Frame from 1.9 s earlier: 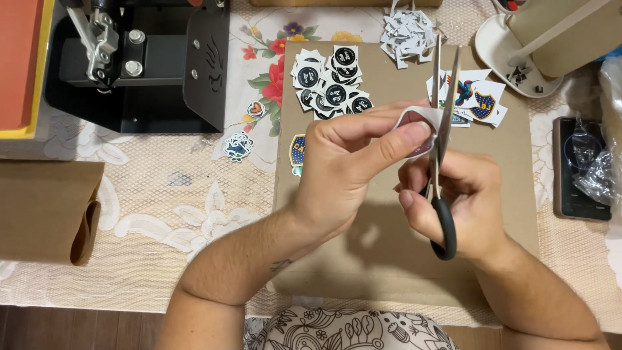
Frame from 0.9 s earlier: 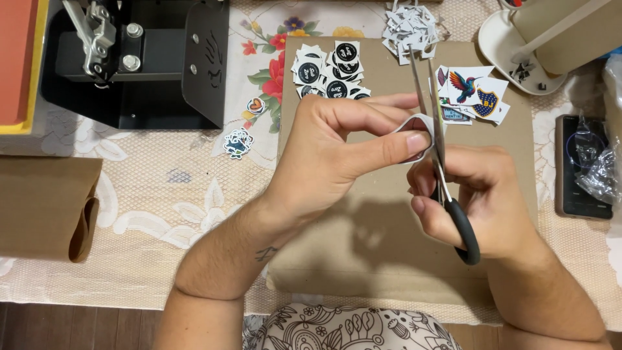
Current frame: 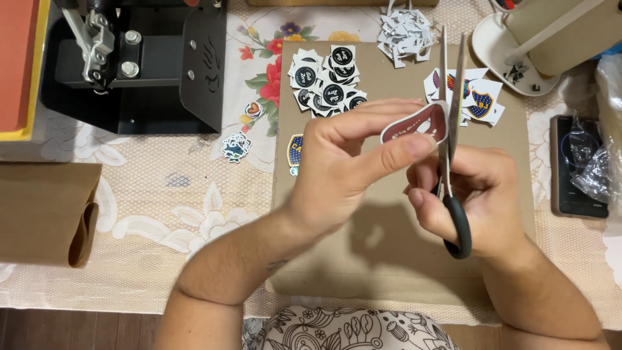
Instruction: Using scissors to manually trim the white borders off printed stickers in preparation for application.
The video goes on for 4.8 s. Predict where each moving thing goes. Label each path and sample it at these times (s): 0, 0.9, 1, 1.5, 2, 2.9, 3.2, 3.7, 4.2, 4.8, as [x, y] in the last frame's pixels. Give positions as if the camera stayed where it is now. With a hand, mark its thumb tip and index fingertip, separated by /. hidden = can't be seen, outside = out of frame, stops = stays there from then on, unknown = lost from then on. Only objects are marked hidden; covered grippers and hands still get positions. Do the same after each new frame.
black-handled scissors: [447, 156] [440, 160] [440, 160] [438, 159] [438, 159] [440, 165] [438, 168] [474, 138] [526, 133] [444, 168]
red lips sticker: [416, 127] [412, 137] [412, 137] [408, 135] [406, 136] [403, 152] [398, 155] [427, 149] [440, 144] [419, 147]
left hand: [425, 147]/[426, 127] [416, 141]/[419, 134] [417, 141]/[420, 133] [415, 138]/[416, 130] [415, 138]/[415, 130] [413, 155]/[408, 155] [410, 158]/[402, 158] [430, 150]/[432, 144] [441, 161]/[449, 141] [422, 148]/[414, 164]
right hand: [409, 191]/[428, 199] [407, 190]/[423, 196] [408, 191]/[423, 196] [407, 192]/[421, 197] [406, 192]/[421, 199] [415, 202]/[433, 209] [420, 208]/[438, 214] [426, 178]/[439, 187] [458, 151]/[493, 151] [398, 195]/[419, 200]

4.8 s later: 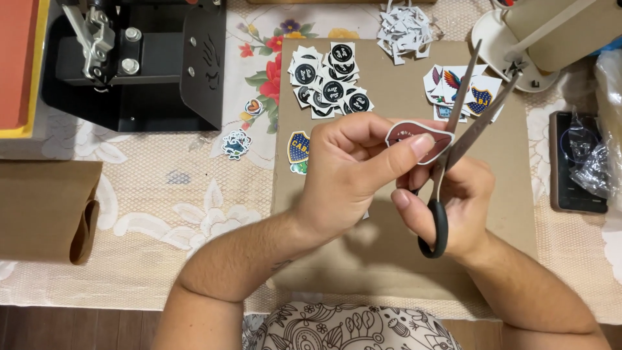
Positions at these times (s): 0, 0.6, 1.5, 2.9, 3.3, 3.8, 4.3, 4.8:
black-handled scissors: [444, 162] [447, 161] [446, 163] [442, 177] [446, 183] [455, 182] [418, 196] [424, 176]
red lips sticker: [420, 141] [421, 143] [418, 143] [400, 147] [400, 152] [402, 155] [352, 237] [346, 218]
curved white border scrap: [365, 215] [365, 215] [365, 215] [365, 215] [365, 215] [365, 215] [365, 215] [378, 202]
left hand: [422, 142]/[415, 158] [426, 144]/[427, 150] [425, 145]/[426, 153] [412, 157]/[400, 155] [411, 163]/[409, 155] [413, 165]/[410, 158] [356, 245]/[346, 236] [349, 200]/[352, 184]
right hand: [399, 190]/[420, 195] [402, 192]/[422, 194] [398, 192]/[422, 194] [427, 216]/[444, 221] [442, 223]/[456, 227] [442, 220]/[465, 226] [411, 230]/[429, 220] [412, 198]/[416, 197]

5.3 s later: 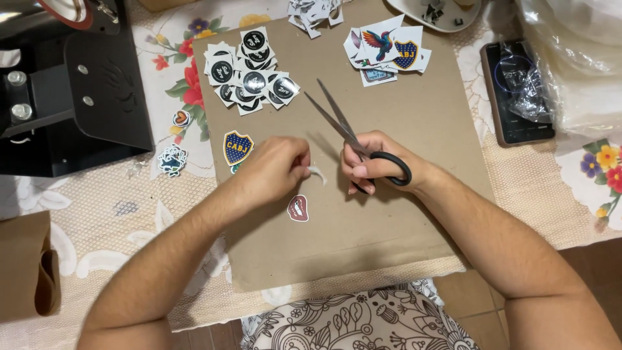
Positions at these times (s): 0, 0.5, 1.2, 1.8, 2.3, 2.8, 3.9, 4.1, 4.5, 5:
black-handled scissors: [358, 147] [369, 137] [362, 143] [355, 141] [288, 188] [288, 181] [357, 174] [354, 178] [369, 165] [405, 131]
hummingbird sticker: [380, 42] [380, 42] [380, 42] [380, 42] [380, 42] [380, 42] [380, 42] [380, 42] [380, 50] [355, 72]
left hand: [306, 174]/[300, 169] [310, 6]/[312, 1] [364, 126]/[364, 132] [294, 309]/[306, 294] unknown
right hand: [353, 173]/[356, 172] [366, 164]/[371, 163] [386, 174]/[360, 170] [356, 161]/[343, 161] [298, 209]/[302, 197] [300, 201]/[301, 192] [333, 195]/[344, 184] [333, 198]/[344, 189] [349, 183]/[359, 175] [368, 148]/[382, 145]

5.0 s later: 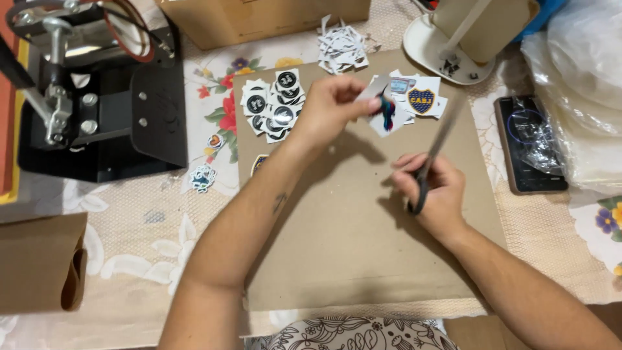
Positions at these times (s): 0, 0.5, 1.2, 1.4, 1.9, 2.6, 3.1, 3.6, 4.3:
black-handled scissors: [428, 163] [404, 165] [399, 167] [405, 161] [421, 168] [405, 174] [377, 212] [385, 214] [385, 215]
hummingbird sticker: [385, 107] [345, 178] [343, 180] [352, 173] [357, 172] [353, 171] [339, 178] [350, 191] [349, 190]
left hand: [382, 105]/[372, 97] [361, 186]/[354, 170] [352, 157]/[353, 158] [309, 134]/[328, 130] [367, 179]/[359, 181] [364, 174]/[360, 172] [358, 180]/[354, 177] [372, 199]/[366, 200] [371, 196]/[367, 195]
right hand: [391, 176]/[404, 175] [369, 182]/[390, 178] [367, 186]/[385, 186] [371, 181]/[389, 177] [382, 171]/[403, 172] [368, 184]/[390, 184] [345, 235]/[363, 226] [354, 236]/[369, 234] [355, 234]/[368, 234]

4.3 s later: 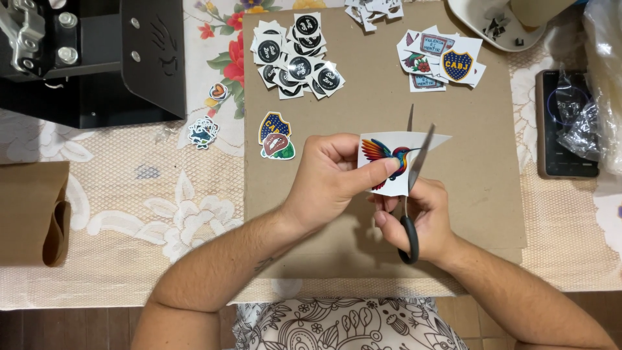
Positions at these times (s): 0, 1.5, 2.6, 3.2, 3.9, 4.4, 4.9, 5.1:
hummingbird sticker: [390, 159] [389, 165] [382, 173] [384, 177] [389, 179] [394, 178] [398, 180] [400, 179]
left hand: [406, 169]/[400, 168] [397, 174]/[394, 166] [390, 162]/[390, 158] [394, 165]/[393, 156] [395, 167]/[396, 158] [395, 168]/[394, 159] [397, 169]/[397, 163] [398, 170]/[398, 164]
right hand: [373, 210]/[386, 211] [376, 210]/[392, 214] [373, 218]/[384, 219] [379, 214]/[386, 215] [385, 211]/[392, 213] [386, 212]/[392, 216] [385, 209]/[395, 217] [381, 210]/[394, 219]

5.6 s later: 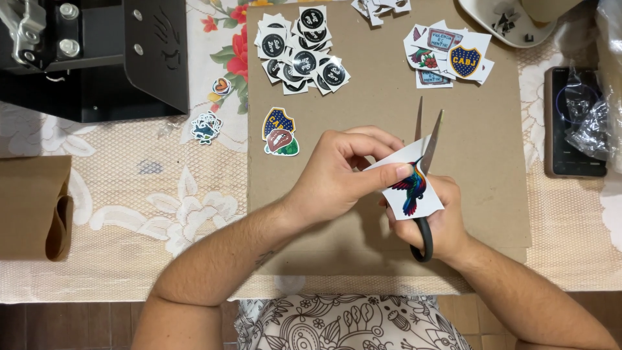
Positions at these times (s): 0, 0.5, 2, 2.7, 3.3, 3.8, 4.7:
hummingbird sticker: [410, 181] [418, 183] [401, 168] [374, 150] [393, 172] [381, 166] [389, 142]
left hand: [407, 173]/[406, 171] [411, 182]/[407, 179] [398, 162]/[396, 158] [387, 134]/[384, 130] [399, 159]/[395, 160] [394, 152]/[386, 151] [398, 152]/[390, 157]
right hand: [384, 206]/[399, 216] [386, 201]/[396, 207] [396, 200]/[409, 207] [383, 204]/[400, 213] [398, 200]/[410, 202] [392, 201]/[411, 210] [389, 203]/[406, 212]

